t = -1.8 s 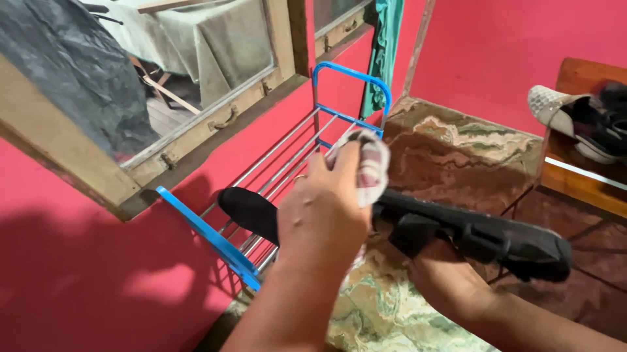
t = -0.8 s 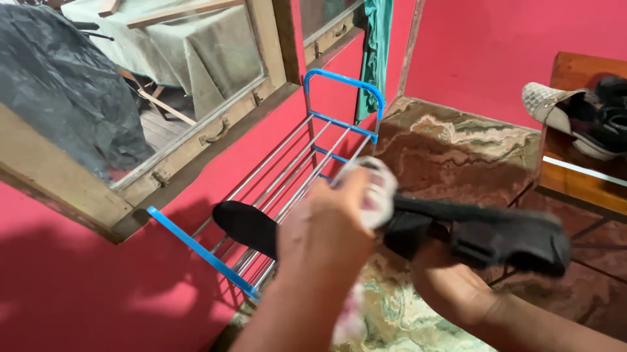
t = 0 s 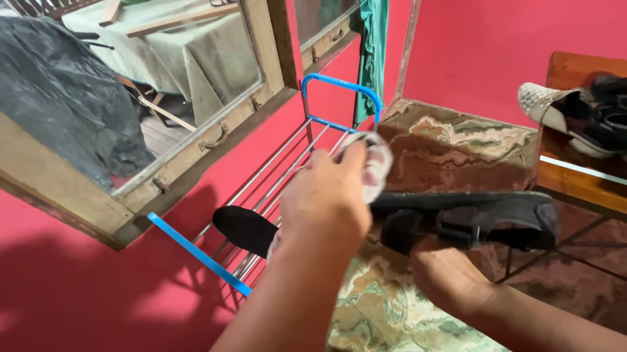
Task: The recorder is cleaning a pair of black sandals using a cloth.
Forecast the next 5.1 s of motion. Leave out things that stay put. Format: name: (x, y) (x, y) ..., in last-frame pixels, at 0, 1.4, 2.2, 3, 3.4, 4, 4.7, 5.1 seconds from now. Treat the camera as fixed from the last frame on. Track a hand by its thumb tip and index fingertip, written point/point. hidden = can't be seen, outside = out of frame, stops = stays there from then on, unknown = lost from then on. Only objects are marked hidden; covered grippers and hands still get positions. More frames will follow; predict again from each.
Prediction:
black strap sandal: (446, 215) (457, 200) (463, 199) (420, 173) (444, 153) (466, 123) (468, 128) (457, 142)
red and white plaid cloth: (370, 171) (409, 187) (404, 211) (386, 231) (368, 142) (370, 147) (390, 213) (397, 197)
left hand: (377, 200)/(380, 168) (373, 201)/(371, 165) (392, 210)/(377, 150) (392, 205)/(334, 154) (382, 129)/(311, 76) (376, 161)/(320, 95) (406, 232)/(357, 167) (404, 221)/(359, 152)
right hand: (448, 246)/(450, 239) (409, 243)/(404, 240) (387, 224)/(371, 204) (481, 120)/(441, 136) (517, 95)/(485, 95) (556, 80)/(540, 91) (557, 79)/(540, 89) (533, 96)/(516, 99)

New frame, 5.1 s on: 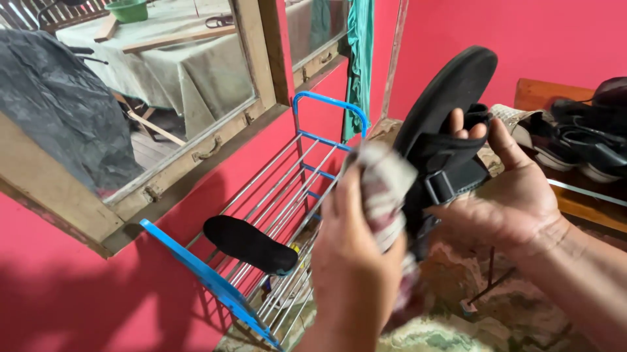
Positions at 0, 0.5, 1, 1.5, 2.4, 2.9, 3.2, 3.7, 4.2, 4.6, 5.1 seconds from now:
black strap sandal: (439, 156) (461, 148) (459, 158) (450, 159) (460, 240) (442, 223) (417, 160) (433, 212) (491, 233) (518, 246) (489, 233)
red and white plaid cloth: (387, 205) (410, 190) (407, 214) (384, 241) (423, 165) (404, 208) (455, 218) (370, 182) (451, 200) (487, 222) (403, 198)
left hand: (394, 228)/(352, 165) (411, 208)/(364, 144) (414, 234)/(378, 175) (398, 250)/(357, 200) (428, 189)/(388, 119) (407, 216)/(382, 158) (440, 232)/(426, 164) (384, 175)/(345, 124) (427, 199)/(414, 140) (459, 235)/(456, 164) (408, 216)/(397, 151)
right hand: (502, 117)/(488, 119) (517, 121)/(514, 124) (523, 124)/(511, 126) (517, 124)/(494, 121) (496, 140)/(438, 143) (488, 148)/(430, 164) (484, 153)/(431, 162) (471, 147)/(408, 154) (420, 249)/(413, 249) (422, 257)/(415, 242) (417, 243)/(423, 241)

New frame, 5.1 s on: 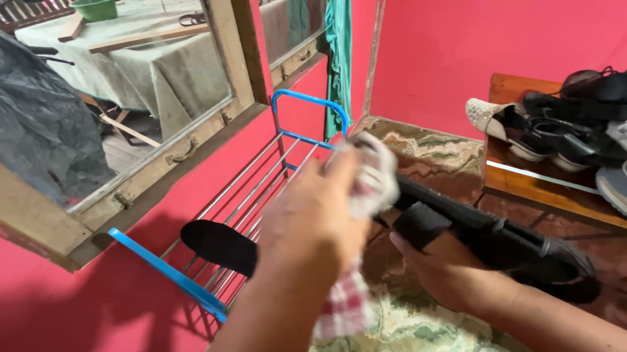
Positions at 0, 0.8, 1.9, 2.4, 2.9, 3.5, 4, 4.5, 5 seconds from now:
black strap sandal: (460, 225) (455, 230) (456, 227) (453, 227) (471, 229) (470, 225) (466, 210) (472, 215) (467, 205)
red and white plaid cloth: (370, 196) (329, 182) (361, 204) (324, 187) (400, 199) (408, 220) (333, 184) (391, 167) (386, 197)
left hand: (376, 213)/(362, 148) (346, 206)/(328, 152) (357, 226)/(345, 182) (342, 208)/(315, 164) (395, 215)/(371, 157) (409, 239)/(392, 169) (357, 191)/(327, 132) (380, 189)/(349, 130) (395, 213)/(375, 137)
right hand: (392, 239)/(399, 236) (389, 243)/(383, 227) (391, 255)/(376, 232) (394, 251)/(379, 228) (398, 249)/(383, 225) (401, 243)/(395, 223) (407, 235)/(393, 204) (413, 237)/(402, 218) (412, 235)/(400, 228)

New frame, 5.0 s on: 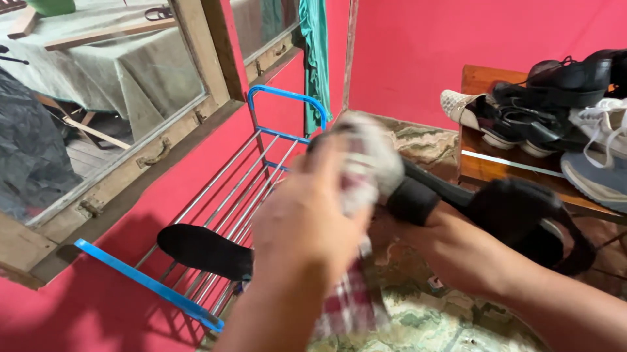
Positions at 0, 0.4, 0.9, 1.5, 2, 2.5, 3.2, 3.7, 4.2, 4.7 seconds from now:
black strap sandal: (446, 196) (441, 203) (429, 210) (424, 211) (423, 192) (427, 152) (434, 165) (405, 194) (427, 167) (415, 176)
red and white plaid cloth: (364, 191) (316, 178) (383, 176) (315, 185) (381, 202) (433, 222) (378, 149) (331, 219) (323, 225) (331, 211)
left hand: (374, 206)/(351, 129) (342, 180)/(309, 133) (365, 182)/(325, 122) (329, 176)/(290, 135) (366, 213)/(326, 148) (422, 221)/(384, 157) (388, 165)/(344, 104) (336, 176)/(301, 137) (336, 206)/(284, 162) (334, 201)/(267, 168)
right hand: (393, 228)/(381, 221) (390, 216)/(369, 187) (405, 214)/(376, 187) (411, 199)/(384, 171) (451, 142)/(403, 132) (491, 114)/(428, 110) (467, 120)/(429, 92) (443, 153)/(389, 138) (492, 118)/(466, 119) (477, 109)/(427, 108)

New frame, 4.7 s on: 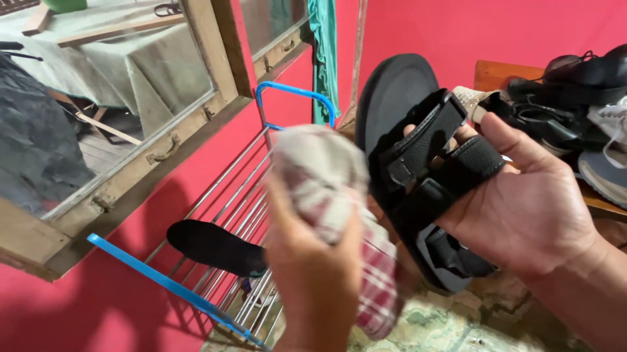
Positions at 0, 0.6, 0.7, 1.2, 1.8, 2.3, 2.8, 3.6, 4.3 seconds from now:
black strap sandal: (426, 176) (429, 171) (426, 177) (422, 180) (416, 198) (461, 196) (442, 237) (442, 233) (447, 234)
red and white plaid cloth: (338, 210) (338, 244) (339, 215) (350, 208) (298, 159) (382, 167) (325, 194) (305, 194) (379, 224)
left hand: (342, 200)/(273, 166) (340, 207)/(293, 186) (335, 179)/(286, 160) (348, 181)/(282, 149) (312, 157)/(226, 119) (364, 154)/(332, 83) (346, 212)/(329, 166) (345, 216)/(326, 152) (381, 244)/(365, 178)
right hand: (493, 107)/(439, 106) (495, 107)/(463, 117) (494, 107)/(453, 120) (480, 112)/(429, 119) (452, 137)/(401, 141) (396, 207)/(381, 180) (385, 305)/(377, 281) (416, 332)/(408, 314) (400, 322)/(388, 296)

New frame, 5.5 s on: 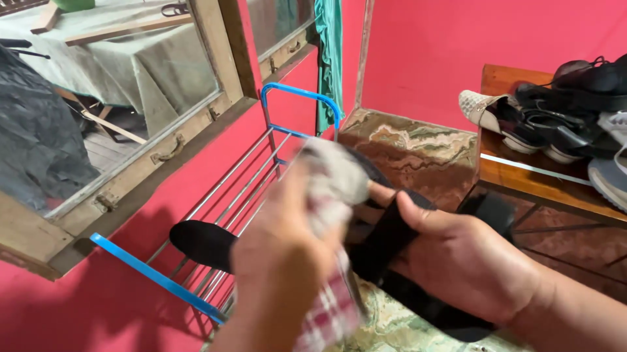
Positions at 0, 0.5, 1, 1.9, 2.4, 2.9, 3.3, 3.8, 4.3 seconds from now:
black strap sandal: (397, 235) (377, 166) (386, 152) (398, 198) (374, 202) (370, 180) (378, 210) (385, 220) (428, 214)
red and white plaid cloth: (331, 215) (307, 269) (294, 246) (362, 214) (302, 161) (395, 208) (318, 171) (276, 155) (351, 194)
left hand: (344, 219)/(309, 162) (308, 209)/(249, 183) (290, 217)/(243, 213) (364, 211)/(344, 158) (316, 178)/(255, 122) (387, 252)/(386, 191) (312, 182)/(306, 123) (299, 162)/(232, 107) (333, 188)/(311, 132)
right hand: (408, 192)/(359, 197) (433, 157)/(412, 133) (434, 135)/(400, 124) (424, 138)/(356, 153) (436, 109)/(342, 125) (456, 120)/(405, 149) (411, 206)/(440, 193) (413, 164)/(349, 181) (360, 235)/(343, 218)

